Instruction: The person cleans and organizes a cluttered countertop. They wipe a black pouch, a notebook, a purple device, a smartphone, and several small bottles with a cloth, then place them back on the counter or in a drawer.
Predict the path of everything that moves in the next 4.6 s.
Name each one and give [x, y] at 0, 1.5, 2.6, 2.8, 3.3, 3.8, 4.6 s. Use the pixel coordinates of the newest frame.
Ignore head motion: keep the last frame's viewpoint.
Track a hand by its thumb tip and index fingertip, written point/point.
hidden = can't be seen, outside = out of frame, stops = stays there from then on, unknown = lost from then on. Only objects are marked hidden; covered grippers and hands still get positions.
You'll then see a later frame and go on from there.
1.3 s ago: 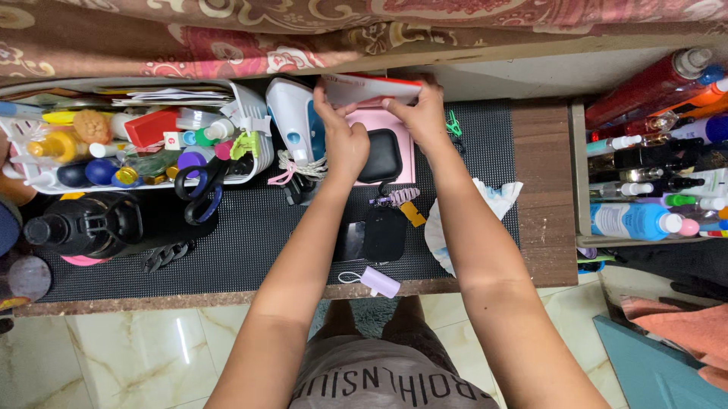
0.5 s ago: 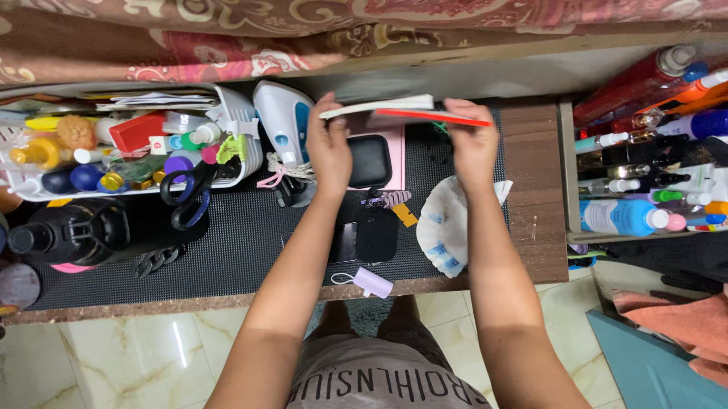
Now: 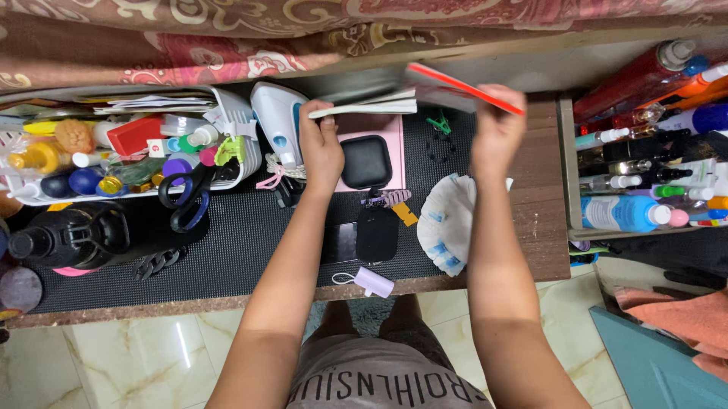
red-edged notebook: [461, 91] [372, 98] [372, 108] stops
black notebook with white pages: [364, 105] [365, 89] [374, 102] stops
black zip pouch with keychain: [377, 234] [377, 234] [377, 234] [377, 234] [377, 234] [390, 262] [371, 156]
left hand: [328, 115]/[328, 106] [336, 98]/[316, 92] [342, 125]/[345, 116] [358, 163]/[354, 140] [379, 217]/[383, 190] [374, 214]/[390, 188] [353, 176]/[328, 152]
right hand: [479, 99]/[488, 94] [405, 112]/[415, 85] [375, 201]/[395, 151] [373, 201]/[396, 150] [407, 240]/[393, 218] [397, 252]/[398, 230] [395, 143]/[406, 143]

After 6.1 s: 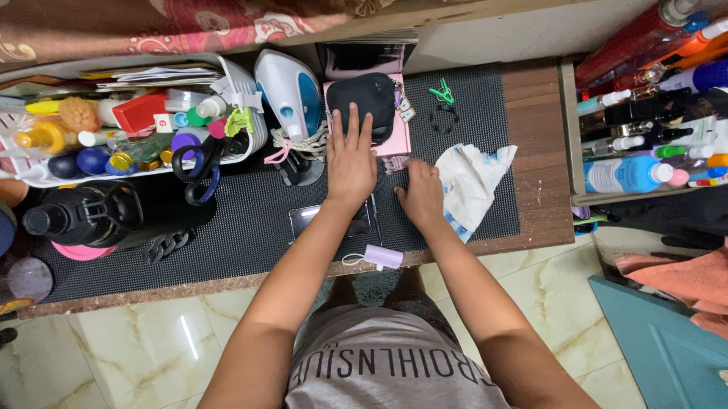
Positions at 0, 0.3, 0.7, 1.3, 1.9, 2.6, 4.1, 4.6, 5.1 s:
black zip pouch with keychain: [362, 102] [362, 100] [369, 91] [380, 85] stops
pink hair claw clip: [395, 164] [387, 165] [386, 172] [390, 178] [330, 227] [283, 250] [384, 143] [387, 138] [363, 130]
black hair claw clip: [166, 245] [166, 245] [166, 245] [166, 245] [166, 245] [204, 269] [363, 150] [349, 130] [349, 130]
black bead bracelet: [444, 118] [444, 118] [444, 118] [444, 118] [444, 118] [444, 118] [444, 118] [444, 118] [459, 114]
left hand: [370, 152]/[366, 114] [368, 156]/[382, 131] [377, 130]/[385, 101] [380, 188]/[383, 165] [324, 250]/[316, 228] [212, 283]/[179, 280] [380, 182]/[367, 168] [384, 175]/[364, 166] [432, 171]/[432, 159]
right hand: [400, 191]/[406, 164] [384, 185]/[401, 162] [393, 184]/[402, 171] [388, 190]/[395, 171] [330, 245]/[327, 223] [272, 266]/[266, 246] [383, 155]/[386, 136] [401, 146]/[405, 131] [455, 130]/[458, 123]

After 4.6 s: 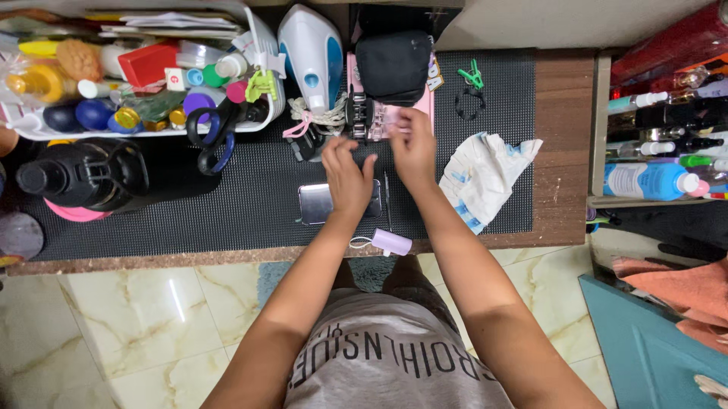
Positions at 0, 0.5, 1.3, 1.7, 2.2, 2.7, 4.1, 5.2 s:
pink hair claw clip: [384, 122] [362, 116] stops
black bead bracelet: [469, 102] [461, 108] [402, 98] [378, 135] stops
green clothespin: [471, 75] [471, 75] [471, 75] [451, 56] [439, 86] [395, 110] [387, 168] [387, 168]
purple power bank with cable: [391, 242] [391, 242] [391, 242] [391, 242] [391, 242] [391, 242] [368, 260] [384, 228]
white and blue wiping cloth: [483, 177] [483, 177] [483, 177] [483, 177] [483, 177] [483, 177] [483, 177] [476, 209]
black smartphone: [325, 201] [325, 201] [325, 201] [325, 201] [325, 201] [325, 201] [290, 222] [317, 245]
left hand: [374, 157]/[354, 144] [424, 161]/[425, 148] [394, 147]/[401, 123] [395, 135]/[402, 107] [387, 138]/[392, 112] [384, 162]/[389, 138] [335, 245]/[338, 213] [377, 242]/[378, 224]
right hand: [396, 130]/[402, 115] [454, 123]/[458, 116] [415, 111]/[413, 107] [441, 87]/[444, 65] [436, 94]/[445, 72] [406, 123]/[396, 112] [359, 282]/[363, 246] [458, 220]/[467, 213]

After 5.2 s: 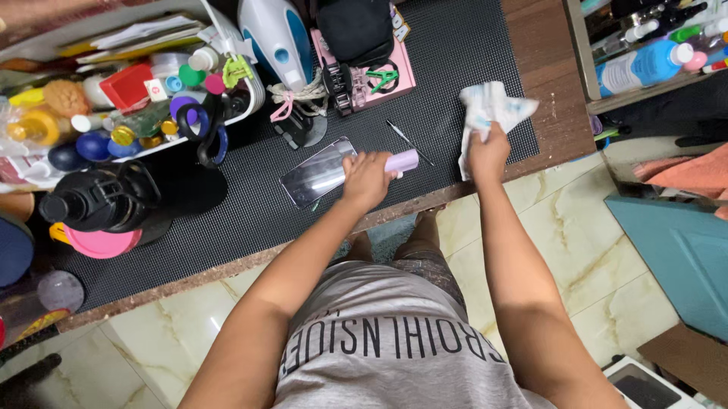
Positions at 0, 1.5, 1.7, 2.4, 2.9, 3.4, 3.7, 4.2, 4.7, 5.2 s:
purple power bank with cable: [399, 162] [452, 137] [457, 135] [462, 136] [462, 124] [465, 116] [462, 110] [475, 108] [483, 108] [470, 111]
white and blue wiping cloth: [491, 116] [469, 133] [444, 130] [475, 126] [462, 148] [454, 155] [446, 160] [445, 166] [455, 172] [460, 158]
left hand: [394, 175]/[390, 158] [423, 133]/[446, 158] [424, 135]/[450, 140] [421, 132]/[444, 163] [417, 128]/[444, 148] [424, 126]/[448, 134] [419, 124]/[444, 129] [430, 119]/[445, 130] [441, 122]/[450, 127] [423, 119]/[454, 127]
right hand: [474, 132]/[482, 122] [494, 129]/[493, 113] [469, 146]/[480, 107] [500, 129]/[513, 111] [482, 137]/[492, 119] [471, 134]/[478, 126] [464, 127]/[471, 128] [464, 133]/[472, 135] [459, 143]/[475, 139] [475, 128]/[486, 124]

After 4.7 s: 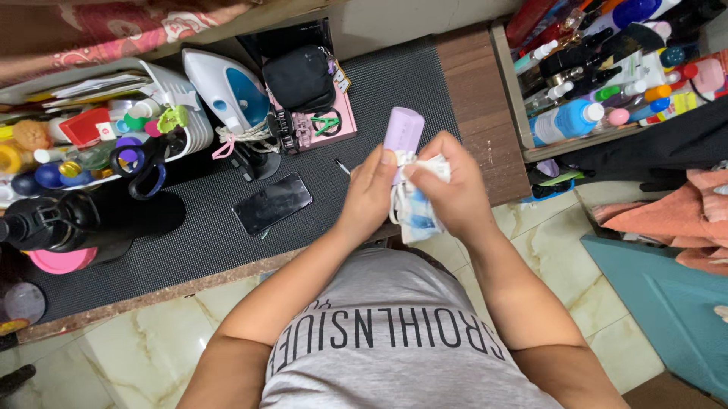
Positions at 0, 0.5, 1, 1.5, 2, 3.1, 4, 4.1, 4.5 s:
purple power bank with cable: [402, 137] [397, 140] [391, 131] [382, 137] [386, 139] [407, 142] [392, 141] [392, 145] [385, 142]
white and blue wiping cloth: [420, 198] [423, 185] [431, 199] [435, 171] [440, 172] [428, 203] [488, 171] [453, 143] [432, 180]
left hand: [388, 153]/[402, 157] [374, 151]/[408, 156] [385, 150]/[398, 140] [388, 151]/[401, 145] [395, 165]/[410, 146] [418, 169]/[410, 155] [413, 160]/[407, 145] [415, 162]/[408, 146] [401, 156]/[402, 148]
right hand: [407, 170]/[421, 165] [420, 155]/[430, 152] [421, 183]/[432, 151] [432, 158]/[434, 144] [427, 178]/[425, 161] [424, 171]/[434, 167] [499, 164]/[507, 155] [457, 184]/[463, 175] [433, 196]/[434, 185]

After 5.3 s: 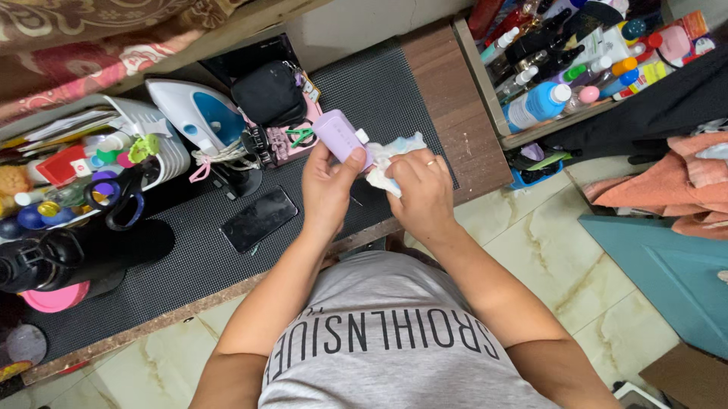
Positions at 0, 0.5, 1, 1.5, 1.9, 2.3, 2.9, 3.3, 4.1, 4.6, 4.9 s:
purple power bank with cable: [342, 139] [313, 129] [320, 136] [325, 138] [323, 133] [326, 133] [327, 134] [327, 134] [312, 121] [315, 107] [314, 105]
white and blue wiping cloth: [394, 162] [411, 156] [389, 197] [381, 190] [377, 191] [368, 183] [380, 200] [365, 191] [347, 177] [342, 153] [337, 155]
left hand: [360, 153]/[355, 137] [328, 138]/[331, 128] [333, 145]/[341, 137] [335, 149]/[342, 129] [333, 144]/[342, 125] [340, 145]/[344, 124] [343, 148]/[345, 125] [344, 149]/[347, 127] [315, 136]/[299, 109] [305, 139]/[301, 112] [303, 141]/[297, 113]
right hand: [386, 182]/[390, 175] [420, 177]/[424, 169] [396, 162]/[391, 135] [373, 159]/[372, 153] [381, 163]/[372, 145] [366, 165]/[360, 144] [376, 162]/[360, 147] [364, 172]/[354, 149] [322, 137]/[324, 123] [326, 123]/[333, 99] [316, 122]/[333, 108]

